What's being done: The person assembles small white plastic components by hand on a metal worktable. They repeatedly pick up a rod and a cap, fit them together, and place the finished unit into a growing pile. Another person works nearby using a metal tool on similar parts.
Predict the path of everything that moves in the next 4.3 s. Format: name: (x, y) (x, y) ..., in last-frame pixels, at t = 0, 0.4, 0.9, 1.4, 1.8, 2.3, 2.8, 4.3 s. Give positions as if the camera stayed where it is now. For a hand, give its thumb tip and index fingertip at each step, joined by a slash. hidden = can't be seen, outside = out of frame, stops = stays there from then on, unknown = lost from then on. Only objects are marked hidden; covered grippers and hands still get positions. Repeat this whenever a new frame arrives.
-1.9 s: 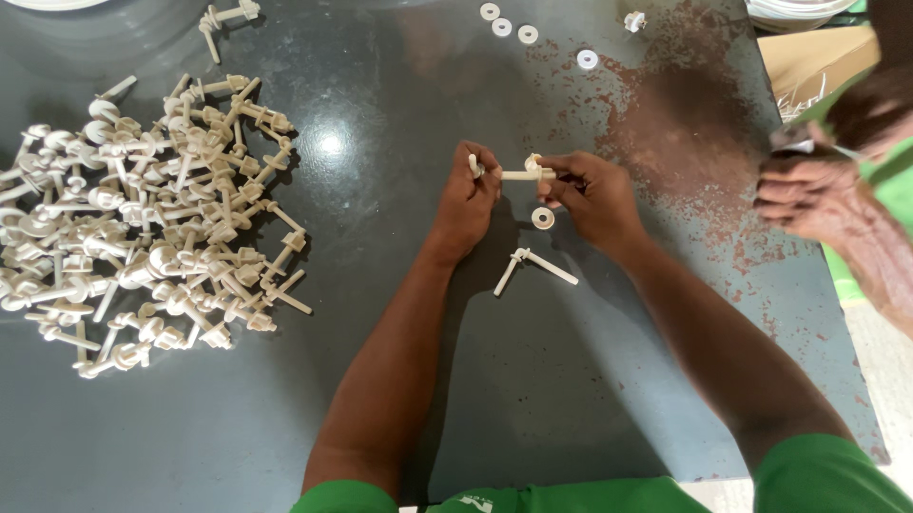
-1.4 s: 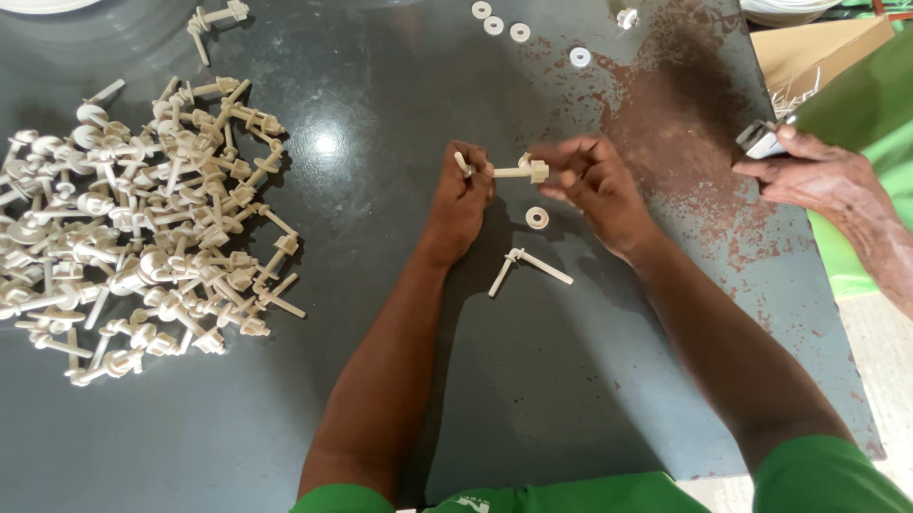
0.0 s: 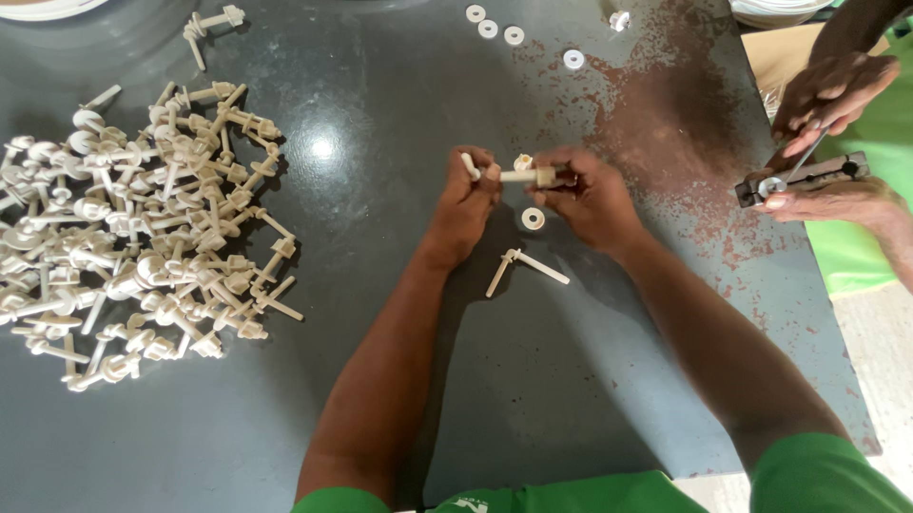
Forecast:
left hand: (492, 169)/(487, 167) (494, 170)/(493, 168) (494, 169)/(494, 173) (497, 169)/(496, 173) (499, 172)/(497, 176) (496, 173)/(493, 176) (497, 175)/(494, 177) (507, 179)/(502, 181)
right hand: (541, 193)/(540, 168) (553, 183)/(545, 176) (559, 166)/(568, 132) (559, 177)/(549, 152) (559, 167)/(546, 206) (535, 205)/(549, 167) (542, 177)/(527, 209) (538, 217)/(543, 178)

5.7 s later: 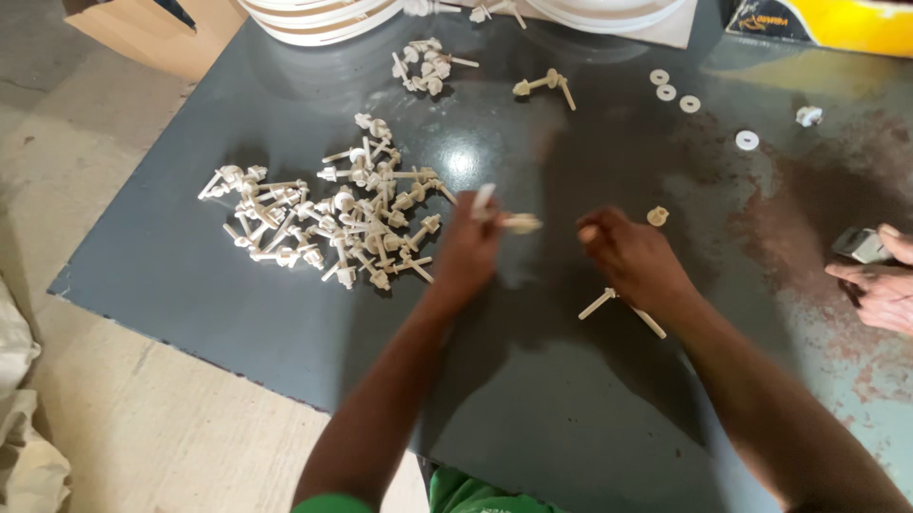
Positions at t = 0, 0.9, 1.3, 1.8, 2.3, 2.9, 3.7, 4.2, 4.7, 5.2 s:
white L-shaped plastic rod: (502, 219) (440, 227) stops
white plastic cap nut: (525, 224) (463, 218) stops
white L-shaped plastic rod: (616, 295) (589, 281) (569, 249) (593, 245) (598, 262) (610, 258) (613, 265) (613, 272) (598, 257) (592, 259)
white plastic washer: (631, 247) (631, 247) (634, 245) (638, 242) (611, 254) (594, 246) (596, 251) (595, 254) (579, 243) (573, 246)
white plastic cap nut: (658, 217) (658, 217) (680, 210) (651, 242) (658, 251) (667, 262) (659, 264) (656, 274) (646, 250) (640, 252)
left hand: (497, 213)/(490, 199) (583, 272)/(586, 257) (566, 239)/(562, 230) (581, 235)/(580, 236) (593, 248)/(594, 247) (600, 248)/(608, 242) (610, 258)/(607, 250) (609, 261)/(608, 253) (593, 248)/(593, 243) (586, 251)/(587, 244)
right hand: (585, 233)/(587, 225) (609, 217)/(605, 202) (627, 251)/(619, 233) (634, 252)/(639, 234) (613, 263)/(619, 245) (645, 274)/(650, 253) (649, 282)/(657, 258) (672, 275)/(649, 286) (707, 275)/(672, 301) (682, 270)/(674, 269)

